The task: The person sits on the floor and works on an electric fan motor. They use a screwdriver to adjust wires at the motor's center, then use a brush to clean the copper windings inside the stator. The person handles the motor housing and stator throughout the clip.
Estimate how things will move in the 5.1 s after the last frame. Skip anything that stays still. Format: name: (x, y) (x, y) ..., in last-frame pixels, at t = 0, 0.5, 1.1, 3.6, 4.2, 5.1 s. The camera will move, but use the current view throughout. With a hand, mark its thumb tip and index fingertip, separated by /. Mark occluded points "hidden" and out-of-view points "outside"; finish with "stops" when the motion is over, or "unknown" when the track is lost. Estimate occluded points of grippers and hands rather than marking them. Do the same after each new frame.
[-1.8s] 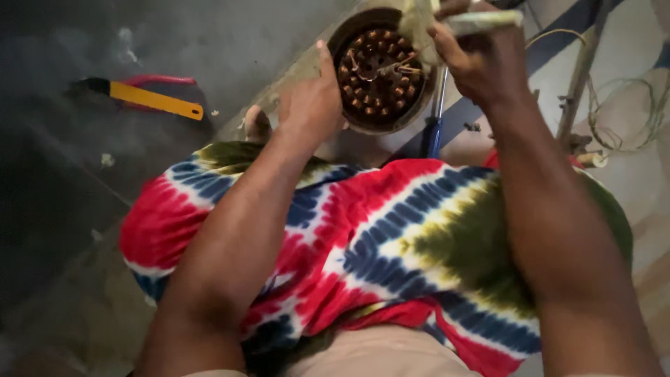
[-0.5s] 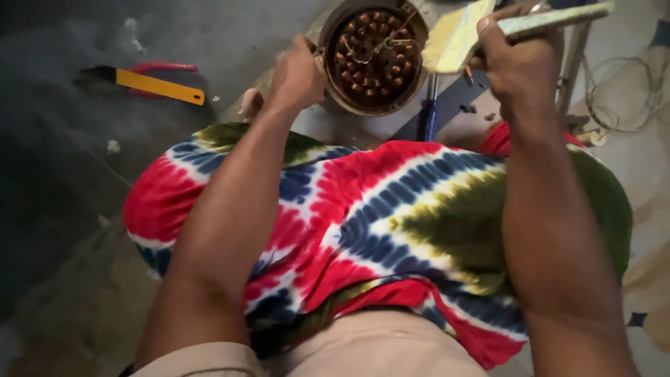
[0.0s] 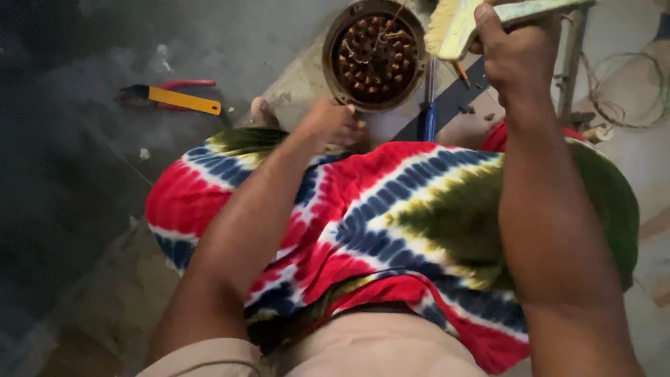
pale yellow paintbrush: (476, 21) (425, 17) (400, 8) (412, 10) (425, 27) (435, 19)
left hand: (352, 106)/(355, 113) (320, 55)/(315, 50) (314, 56)/(309, 41) (320, 58)/(307, 51) (320, 58)/(313, 55) (323, 63)/(307, 48)
right hand: (483, 10)/(489, 9) (424, 26)/(428, 3) (400, 15)/(401, 6) (422, 24)/(431, 11) (421, 34)/(421, 7) (433, 28)/(430, 7)

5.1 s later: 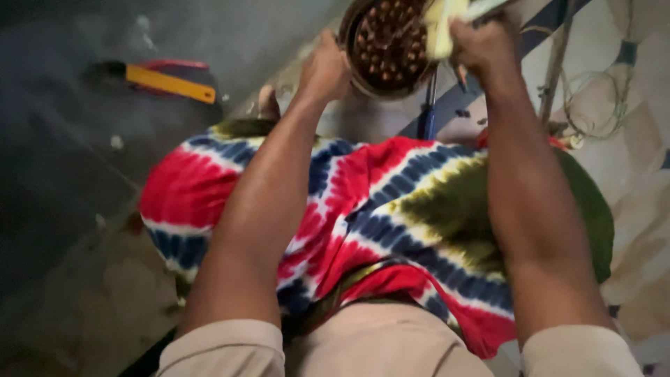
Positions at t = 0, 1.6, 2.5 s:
round fan motor housing with copper stator: (389, 42) (389, 35) (376, 41)
pale yellow paintbrush: (455, 19) (443, 24) (424, 28)
left hand: (345, 52)/(328, 35) (346, 53)/(333, 38) (323, 26)/(315, 12)
right hand: (453, 27)/(452, 7) (443, 21)/(452, 11) (437, 16)/(447, 15)

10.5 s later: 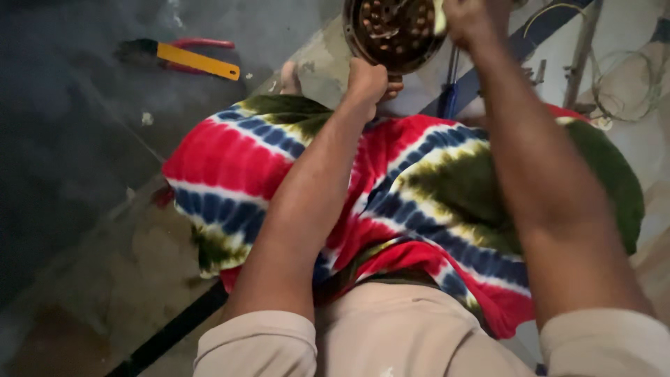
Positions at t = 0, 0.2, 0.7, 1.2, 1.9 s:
pale yellow paintbrush: (440, 15) (441, 30) (546, 22) (587, 51) (576, 57)
left hand: (381, 68)/(387, 63) (381, 67)/(381, 60) (372, 65)/(386, 68) (375, 57)/(357, 50) outside
right hand: (447, 0)/(459, 6) (434, 33)/(448, 24) (570, 9)/(573, 4) (586, 44)/(575, 48) (441, 11)/(437, 19)

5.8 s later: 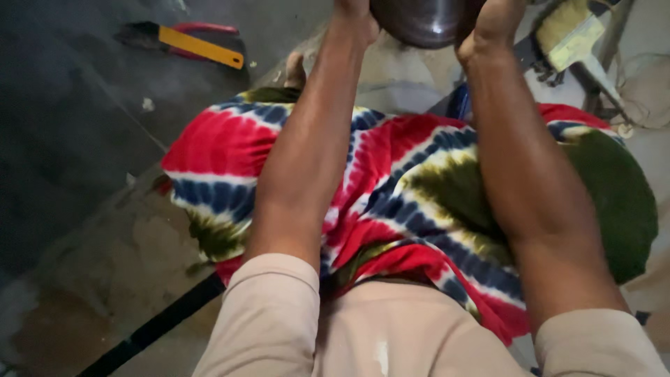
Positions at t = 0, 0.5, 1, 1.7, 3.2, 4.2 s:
round fan motor housing with copper stator: hidden hidden (422, 7) (420, 4) outside (414, 6)

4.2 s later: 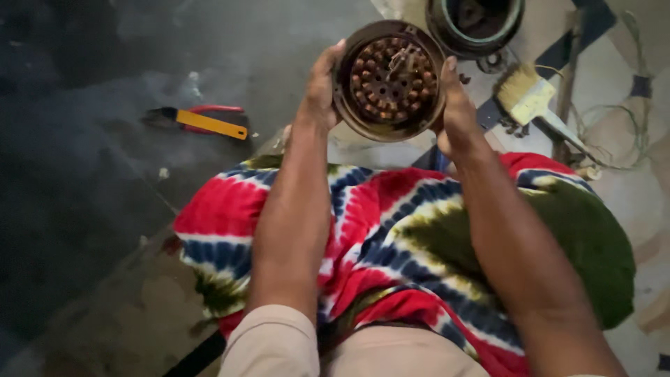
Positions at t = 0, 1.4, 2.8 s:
round fan motor housing with copper stator: (390, 81) (390, 86) (374, 90)
left hand: (341, 40)/(369, 44) (343, 70)/(341, 51) (338, 125)/(334, 101)
right hand: (452, 61)/(419, 61) (427, 71)/(429, 81) (392, 99)/(392, 81)

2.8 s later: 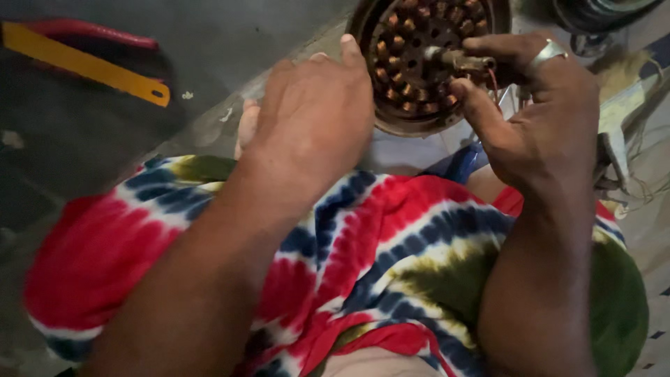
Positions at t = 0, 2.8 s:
round fan motor housing with copper stator: (429, 54) (477, 97)
right hand: (457, 91)/(475, 53) (558, 61)/(564, 55)

